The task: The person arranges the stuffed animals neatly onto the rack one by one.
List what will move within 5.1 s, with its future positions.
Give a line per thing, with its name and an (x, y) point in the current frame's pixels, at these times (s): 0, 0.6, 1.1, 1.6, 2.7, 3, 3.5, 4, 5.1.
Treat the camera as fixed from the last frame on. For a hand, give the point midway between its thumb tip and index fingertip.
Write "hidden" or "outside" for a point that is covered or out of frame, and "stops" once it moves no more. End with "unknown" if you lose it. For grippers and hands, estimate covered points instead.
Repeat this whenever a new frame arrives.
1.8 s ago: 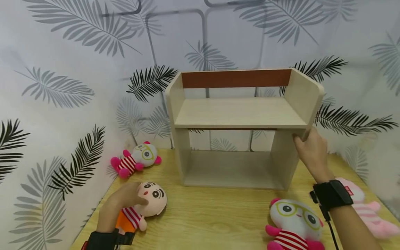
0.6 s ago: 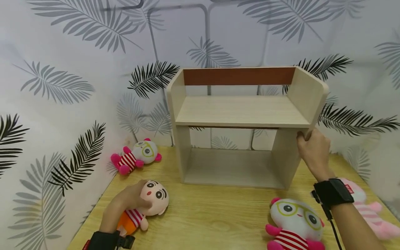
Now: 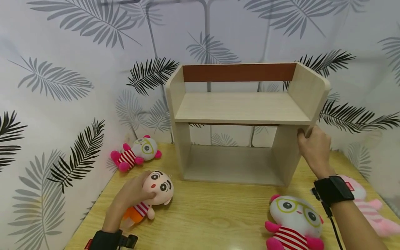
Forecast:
boy plush doll with striped shirt and orange shorts: (152, 196) (164, 186) (173, 183) (182, 178) (203, 161) (206, 157) (205, 151) (205, 148) (203, 143)
left hand: (159, 178) (168, 172) (175, 170) (180, 167) (199, 153) (201, 149) (200, 144) (201, 142) (200, 136)

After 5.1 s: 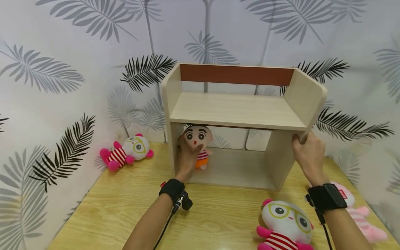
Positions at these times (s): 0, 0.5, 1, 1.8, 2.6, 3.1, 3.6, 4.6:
left hand: (195, 137) (195, 136) (195, 135) (195, 136) (193, 144) (193, 154) (176, 153) (140, 143)

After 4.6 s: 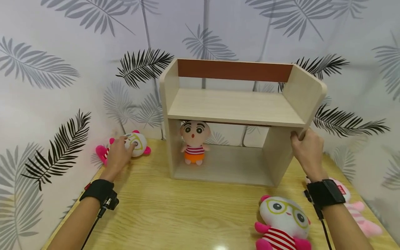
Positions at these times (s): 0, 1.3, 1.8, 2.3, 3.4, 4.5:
small pink and white panda plush with yellow glasses: (127, 147) (125, 149) (125, 152) (127, 157) (133, 153) (181, 168)
left hand: (137, 140) (125, 150) (125, 158) (125, 157) (141, 155) (184, 168)

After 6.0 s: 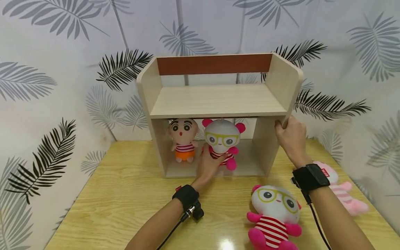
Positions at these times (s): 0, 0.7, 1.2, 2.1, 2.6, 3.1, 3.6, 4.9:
small pink and white panda plush with yellow glasses: (223, 143) (231, 142) (233, 140) (239, 138) stops
left hand: (219, 146) (228, 147) (230, 144) (236, 141) (236, 140) (223, 142) (211, 147) (176, 153)

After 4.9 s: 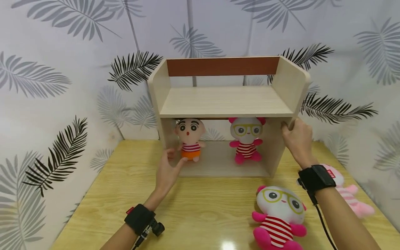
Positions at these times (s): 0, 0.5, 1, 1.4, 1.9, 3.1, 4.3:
large pink and white panda plush with yellow glasses: (279, 217) (279, 217) (279, 217) (279, 217) (279, 217) (278, 218) (265, 197)
left hand: (183, 152) (171, 148) (172, 138) (172, 140) stops
right hand: (280, 123) (281, 123) (280, 125) (280, 131) (286, 148) (278, 193) (266, 167)

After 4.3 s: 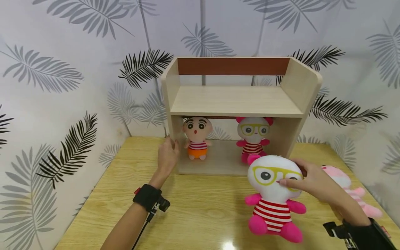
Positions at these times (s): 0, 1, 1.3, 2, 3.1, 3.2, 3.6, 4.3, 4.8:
large pink and white panda plush with yellow glasses: (274, 197) (251, 150) (242, 140) (228, 113) (207, 80) (204, 78) (200, 76) (191, 72) (191, 71)
right hand: (275, 167) (256, 126) (248, 118) (239, 92) (218, 64) (216, 63) (209, 60) (198, 57) (199, 55)

